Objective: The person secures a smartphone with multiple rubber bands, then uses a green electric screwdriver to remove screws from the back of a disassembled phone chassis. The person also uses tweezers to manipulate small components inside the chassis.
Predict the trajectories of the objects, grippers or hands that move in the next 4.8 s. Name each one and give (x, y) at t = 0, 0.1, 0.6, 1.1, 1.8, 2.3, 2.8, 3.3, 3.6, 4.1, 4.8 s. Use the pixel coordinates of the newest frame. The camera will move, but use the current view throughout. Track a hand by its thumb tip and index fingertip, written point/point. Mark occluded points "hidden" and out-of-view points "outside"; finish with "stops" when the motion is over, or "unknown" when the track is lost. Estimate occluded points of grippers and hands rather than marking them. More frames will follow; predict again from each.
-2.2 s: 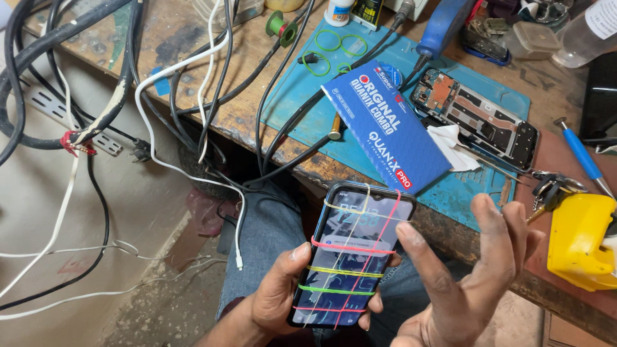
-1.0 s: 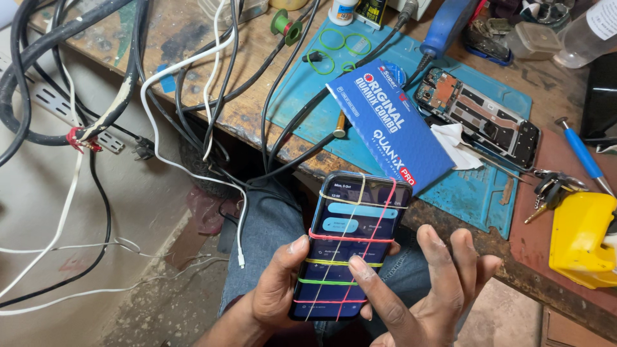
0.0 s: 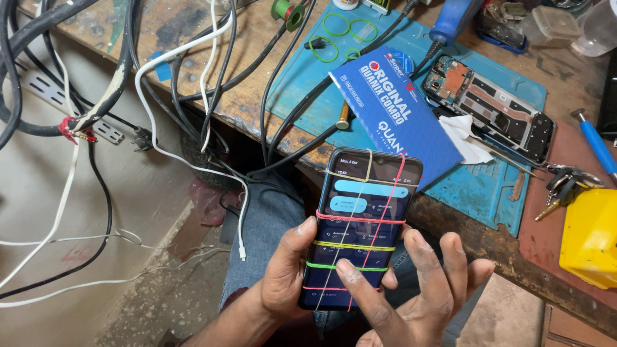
smartphone wrapped in rubber bands: (359, 229) (359, 230) (354, 229) (354, 228) (331, 217) (206, 171) (224, 179) (239, 177) (249, 171) (239, 163) (218, 175)
white charging cable: (153, 133) (153, 133) (153, 133) (153, 133) (153, 133) (143, 69) (134, 126) (148, 144) (148, 141) (286, 257) (269, 262)
left hand: (311, 216)/(374, 225) (310, 216)/(369, 227) (307, 209)/(384, 205) (302, 210)/(382, 205) (273, 201)/(363, 193) (140, 185)/(238, 138) (160, 177)/(258, 142) (180, 177)/(270, 140) (190, 171)/(277, 137) (180, 163)/(257, 119) (151, 179)/(208, 125)
right hand: (368, 335)/(345, 273) (357, 334)/(338, 269) (373, 307)/(372, 272) (423, 299)/(397, 295) (388, 293)/(385, 290) (227, 248)/(227, 213) (242, 252)/(239, 232) (296, 268)/(306, 246) (305, 279)/(315, 258) (301, 277)/(314, 249) (285, 261)/(298, 240)

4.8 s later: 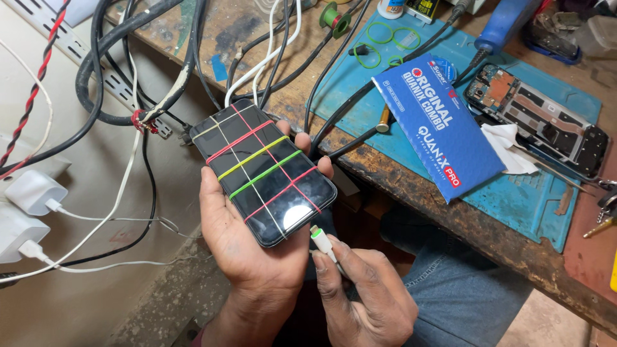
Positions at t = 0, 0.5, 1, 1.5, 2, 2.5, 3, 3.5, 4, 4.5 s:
smartphone wrapped in rubber bands: (261, 172) (254, 155) (252, 148) (242, 150) (244, 149) (244, 152) (243, 153) (243, 158) (263, 154) (278, 164)
white charging cable: (324, 246) (330, 247) (337, 244) (333, 240) (331, 241) (331, 241) (330, 241) (336, 247) (337, 267) (207, 182)
left hand: (203, 171)/(257, 124) (196, 166)/(254, 107) (194, 175)/(263, 110) (184, 181)/(257, 110) (185, 184)/(260, 112) (187, 185)/(263, 113) (186, 189)/(259, 115) (188, 197)/(260, 118) (204, 184)/(295, 123) (217, 192)/(327, 143)
right hand: (318, 258)/(332, 239) (338, 252)/(319, 261) (341, 252)/(320, 258) (340, 248)/(319, 255) (343, 251)/(322, 256) (344, 253)/(324, 258) (345, 250)/(324, 256) (348, 254)/(325, 256) (361, 265)/(336, 246) (327, 276)/(339, 246)

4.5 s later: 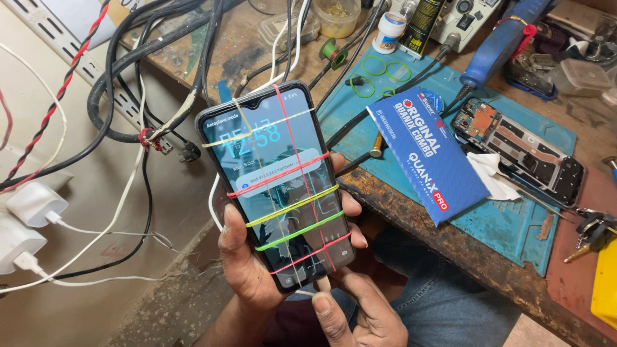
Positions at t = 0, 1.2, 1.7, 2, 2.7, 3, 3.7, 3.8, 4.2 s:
smartphone wrapped in rubber bands: (277, 185) (297, 190) (307, 196) (306, 197) (248, 173) (248, 177) (298, 186) (296, 181) (218, 70)
white charging cable: (214, 202) (355, 262) (343, 312) (342, 313) (349, 280) (352, 288) (198, 191) (191, 191) (223, 231)
left hand: (219, 211)/(323, 167) (215, 181)/(298, 144) (218, 180)/(317, 159) (216, 180)/(306, 151) (176, 212)/(268, 134) (184, 225)/(280, 146) (242, 195)/(325, 160) (240, 186)/(318, 152) (168, 51)/(232, 48)
right hand: (320, 296)/(333, 266) (359, 295)/(390, 289) (371, 303)/(393, 285) (361, 297)/(381, 273) (340, 295)/(360, 275) (342, 299)/(365, 287) (362, 290)/(384, 267) stops

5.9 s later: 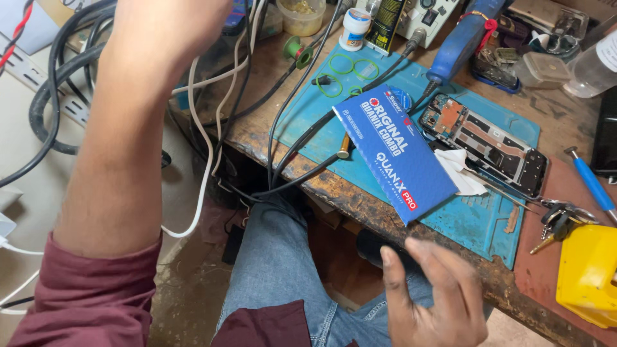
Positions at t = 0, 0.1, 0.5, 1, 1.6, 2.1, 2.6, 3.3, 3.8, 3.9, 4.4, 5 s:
blue Quanix box: (394, 152) (394, 152) (446, 142) (398, 248) (367, 316) hidden hidden hidden hidden hidden hidden hidden
disassembled phone chassis: (485, 145) (485, 145) (485, 145) (485, 145) (485, 145) (485, 145) (485, 145) (485, 145) (485, 145) (485, 145) (491, 141) (496, 167)
right hand: (383, 250)/(413, 240) (384, 229)/(430, 207) (484, 208)/(498, 195) outside (423, 339)/(437, 321) outside/(430, 330) outside outside (519, 242)/(551, 197) (497, 209)/(520, 149) (496, 182)/(522, 108) (581, 199)/(481, 183)

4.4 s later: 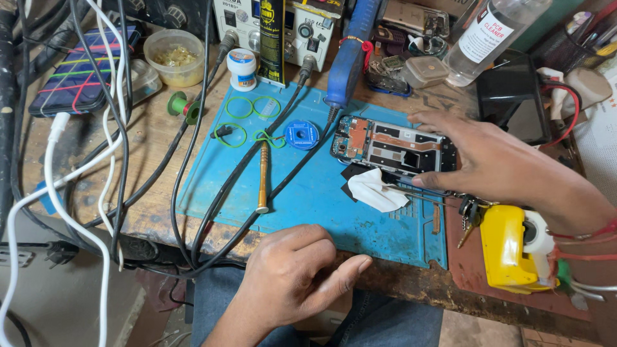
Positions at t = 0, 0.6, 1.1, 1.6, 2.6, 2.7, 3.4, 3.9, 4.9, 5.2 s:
disassembled phone chassis: (395, 149) (401, 185) (343, 201) (333, 222) (334, 204) (327, 196) (319, 179) (318, 181) (308, 174) (305, 175)
green electric screwdriver: (564, 274) (564, 274) (564, 274) (564, 274) (564, 274) (564, 274) (550, 239) outside outside outside
left hand: (363, 268)/(320, 275) (285, 218)/(273, 158) (258, 176)/(351, 167) (276, 177)/(355, 178) (283, 152)/(372, 169) (270, 155)/(365, 160) (261, 157)/(364, 159) (259, 161)/(360, 159) (247, 167)/(350, 151) (242, 182)/(335, 145)
right hand: (410, 185)/(412, 113) (474, 196)/(395, 199) (410, 220)/(342, 209) (429, 245)/(416, 234) (464, 270)/(457, 253) (547, 284)/(554, 277) (559, 268)/(573, 265) outside/(576, 294) outside/(442, 333) outside/(417, 337)

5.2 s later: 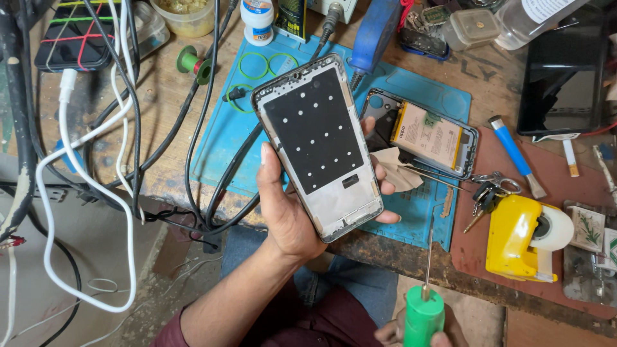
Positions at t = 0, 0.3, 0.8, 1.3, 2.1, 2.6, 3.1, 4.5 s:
disassembled phone chassis: (319, 147) (265, 160) (247, 184) (241, 186) (275, 280) (273, 282) (273, 282) (266, 284)
green electric screwdriver: (423, 316) (374, 318) (374, 322) (372, 315) (423, 301) (445, 301) (445, 301) (444, 294)
left hand: (255, 150)/(355, 116) (204, 198)/(323, 137) (192, 240)/(299, 153) (190, 248)/(297, 159) (321, 325)/(247, 251) (318, 316)/(251, 257) (317, 316)/(250, 256) (313, 317)/(248, 242)
right hand: (407, 322)/(408, 291) (377, 321)/(378, 294) (387, 328)/(373, 303) (389, 320)/(377, 294) (422, 313)/(435, 282) (445, 310)/(455, 276) (445, 310)/(455, 277) (445, 304)/(456, 270)

